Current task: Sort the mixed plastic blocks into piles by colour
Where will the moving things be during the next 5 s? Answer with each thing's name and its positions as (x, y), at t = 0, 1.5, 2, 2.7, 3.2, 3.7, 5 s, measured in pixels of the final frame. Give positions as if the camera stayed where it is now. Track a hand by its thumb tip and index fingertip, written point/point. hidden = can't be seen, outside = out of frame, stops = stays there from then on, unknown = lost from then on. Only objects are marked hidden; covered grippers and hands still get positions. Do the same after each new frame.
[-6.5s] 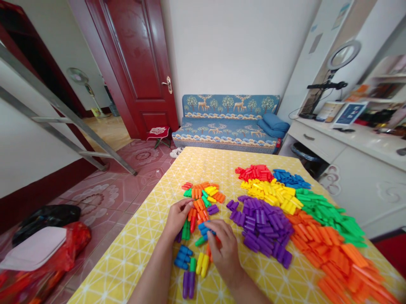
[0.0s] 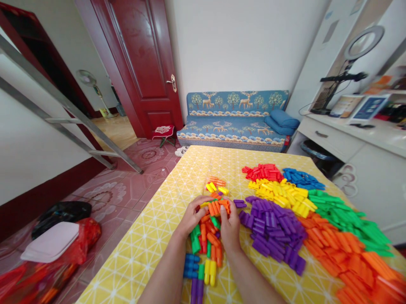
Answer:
orange plastic block: (223, 206) (231, 210) hidden hidden hidden hidden hidden
orange plastic block: hidden hidden hidden hidden (216, 213) (223, 221) (351, 241)
right hand: (224, 206)/(225, 197) (239, 213)/(240, 203) unknown

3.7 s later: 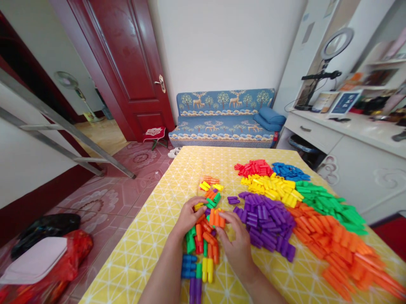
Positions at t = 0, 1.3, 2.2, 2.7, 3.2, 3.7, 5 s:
orange plastic block: (217, 219) (332, 224) hidden hidden hidden hidden hidden
orange plastic block: hidden (219, 221) (218, 221) (260, 222) (355, 231) hidden hidden
right hand: (223, 225)/(221, 215) (331, 232)/(342, 220) (224, 233)/(213, 212) (258, 223)/(258, 220) (366, 230)/(372, 223) (357, 229)/(359, 225) (220, 223)/(216, 212)

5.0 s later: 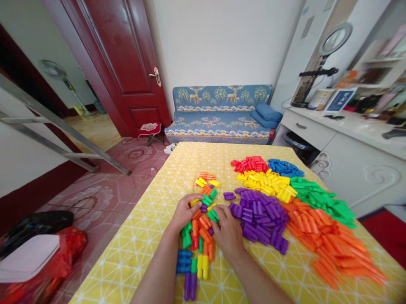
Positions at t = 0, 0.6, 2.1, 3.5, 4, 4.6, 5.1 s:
green plastic blocks: (213, 215) (288, 174) hidden hidden hidden hidden hidden
green plastic block: (207, 200) (207, 200) (203, 202) (199, 203) (199, 197) stops
green plastic block: hidden hidden hidden (215, 211) (215, 209) (218, 215) (224, 218)
right hand: (216, 219)/(212, 208) (280, 179)/(287, 168) (208, 207)/(205, 195) (208, 207)/(205, 201) (205, 205)/(205, 202) (206, 209)/(205, 205) (311, 176)/(314, 179)

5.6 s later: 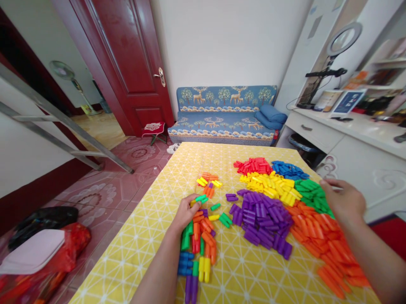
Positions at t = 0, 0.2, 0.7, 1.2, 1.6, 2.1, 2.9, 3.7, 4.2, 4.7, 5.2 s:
heap of mixed-colour blocks: (201, 232) (201, 232) (201, 232) (201, 232) (201, 232) (201, 232) (201, 232) (202, 202) (204, 197) stops
green plastic block: (202, 199) (201, 200) (203, 209) (220, 209) (264, 192) (341, 196) hidden hidden hidden hidden hidden
small bunch of green blocks: hidden hidden hidden (187, 236) (187, 236) (187, 236) (187, 236) (187, 236) (186, 202) (191, 201) (189, 196)
left hand: (201, 202)/(204, 201) (200, 203)/(204, 202) (204, 203)/(204, 212) (200, 197)/(206, 203) (201, 197)/(205, 195) (202, 198)/(205, 196) (184, 189)/(196, 188) (186, 198)/(184, 198) (190, 210)/(191, 190) (196, 203)/(195, 190) (194, 199)/(191, 191)
right hand: (320, 180)/(322, 182) (268, 189)/(265, 185) (206, 214)/(198, 198) (221, 213)/(219, 206) (255, 199)/(259, 191) (332, 198)/(340, 196) (221, 246)/(218, 230) (197, 221)/(199, 206) (196, 224)/(197, 208) (197, 224)/(198, 223) (201, 226)/(198, 221)

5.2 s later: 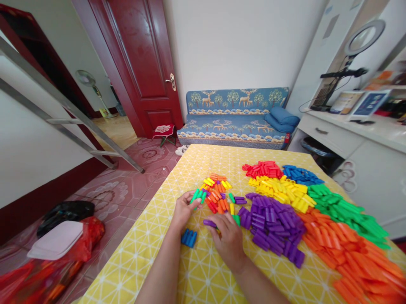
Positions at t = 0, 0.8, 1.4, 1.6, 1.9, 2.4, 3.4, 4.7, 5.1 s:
small bunch of green blocks: (199, 196) (216, 215) (229, 205) (230, 205) (228, 205) (226, 204) (241, 205) hidden hidden
purple plastic block: (210, 223) (217, 218) (222, 214) (221, 212) (219, 214) (215, 206) (206, 199) stops
left hand: (203, 200)/(200, 192) (213, 205)/(220, 201) (218, 213)/(218, 214) (221, 217)/(220, 219) (210, 208)/(211, 196) (213, 205)/(213, 200) (208, 204)/(207, 197) stops
right hand: (210, 226)/(207, 221) (213, 220)/(215, 210) (226, 210)/(235, 205) (226, 209)/(235, 205) (224, 210)/(234, 205) (226, 211)/(229, 205) (245, 210)/(247, 199) unknown

